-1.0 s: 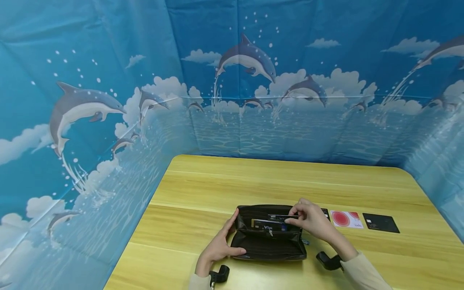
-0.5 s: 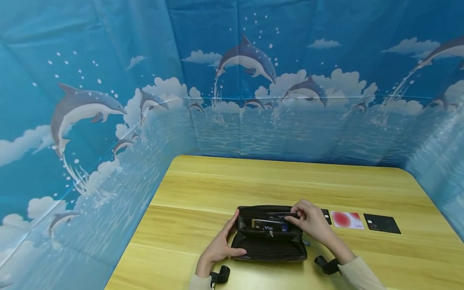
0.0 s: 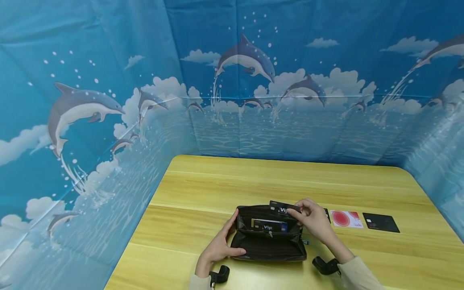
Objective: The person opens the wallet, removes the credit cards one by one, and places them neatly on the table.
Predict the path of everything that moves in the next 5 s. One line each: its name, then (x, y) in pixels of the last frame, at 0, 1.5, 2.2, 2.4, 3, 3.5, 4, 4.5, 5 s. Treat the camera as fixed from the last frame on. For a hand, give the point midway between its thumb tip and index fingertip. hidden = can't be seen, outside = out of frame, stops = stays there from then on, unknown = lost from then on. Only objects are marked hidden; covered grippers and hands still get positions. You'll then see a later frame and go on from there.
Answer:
black VIP card: (284, 209) (316, 212) (320, 231) (319, 235) (319, 238) stops
right hand: (298, 211) (335, 212) (335, 224) (333, 229) (336, 237) stops

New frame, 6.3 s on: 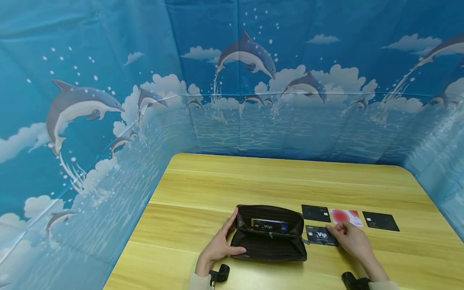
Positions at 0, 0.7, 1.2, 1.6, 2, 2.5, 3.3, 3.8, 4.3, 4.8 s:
black VIP card: (321, 235) (330, 235) stops
right hand: (339, 229) (310, 209) (281, 217) (278, 222) (280, 218) (280, 218) (282, 221) stops

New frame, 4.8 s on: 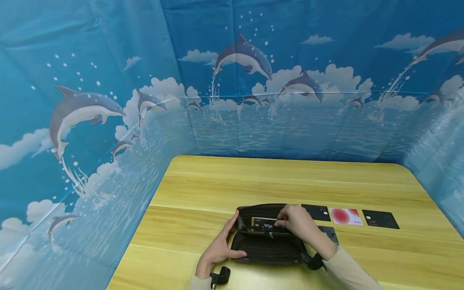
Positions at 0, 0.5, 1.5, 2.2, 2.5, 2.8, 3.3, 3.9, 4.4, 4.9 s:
black VIP card: (268, 225) (267, 225) (267, 222) (266, 220) (266, 220) (269, 220) (269, 218) (270, 213) (271, 212) (273, 205)
right hand: (283, 223) (283, 223) (284, 221) (283, 220) (284, 220) (286, 221) (287, 219) (289, 217) (289, 216) (291, 210)

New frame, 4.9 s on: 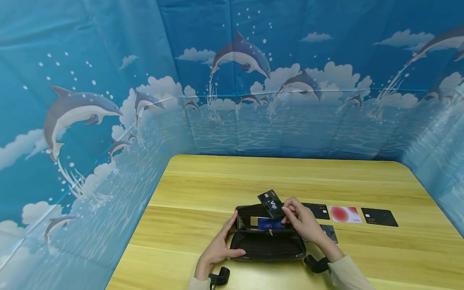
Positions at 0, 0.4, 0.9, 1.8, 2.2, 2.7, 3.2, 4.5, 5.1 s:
black VIP card: (272, 205) (275, 206) (277, 208) (283, 207) (309, 206) (332, 206) (348, 225) (351, 236) (350, 237)
right hand: (290, 210) (292, 206) (294, 203) (299, 205) (325, 201) (349, 201) (369, 218) (371, 233) (370, 233)

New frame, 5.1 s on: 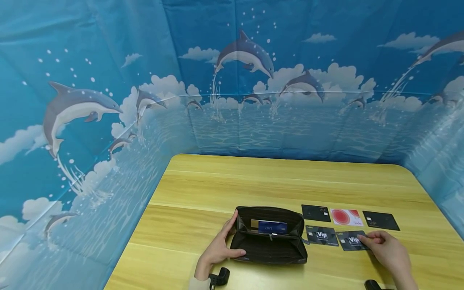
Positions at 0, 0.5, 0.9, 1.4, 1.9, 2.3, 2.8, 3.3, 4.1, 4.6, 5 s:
right hand: (371, 236) (371, 236) (371, 236) (371, 234) (374, 233) (372, 226) (319, 212) (283, 221) stops

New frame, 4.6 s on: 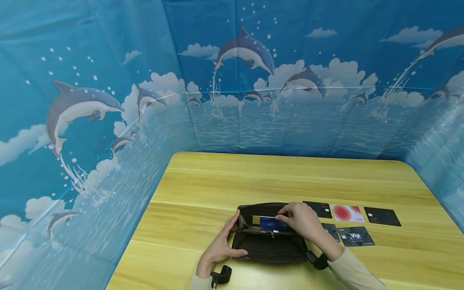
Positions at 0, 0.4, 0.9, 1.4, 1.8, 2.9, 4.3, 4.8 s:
blue card: (273, 223) (272, 223) (272, 223) (272, 225) (272, 223) (272, 224) (270, 218) (268, 214)

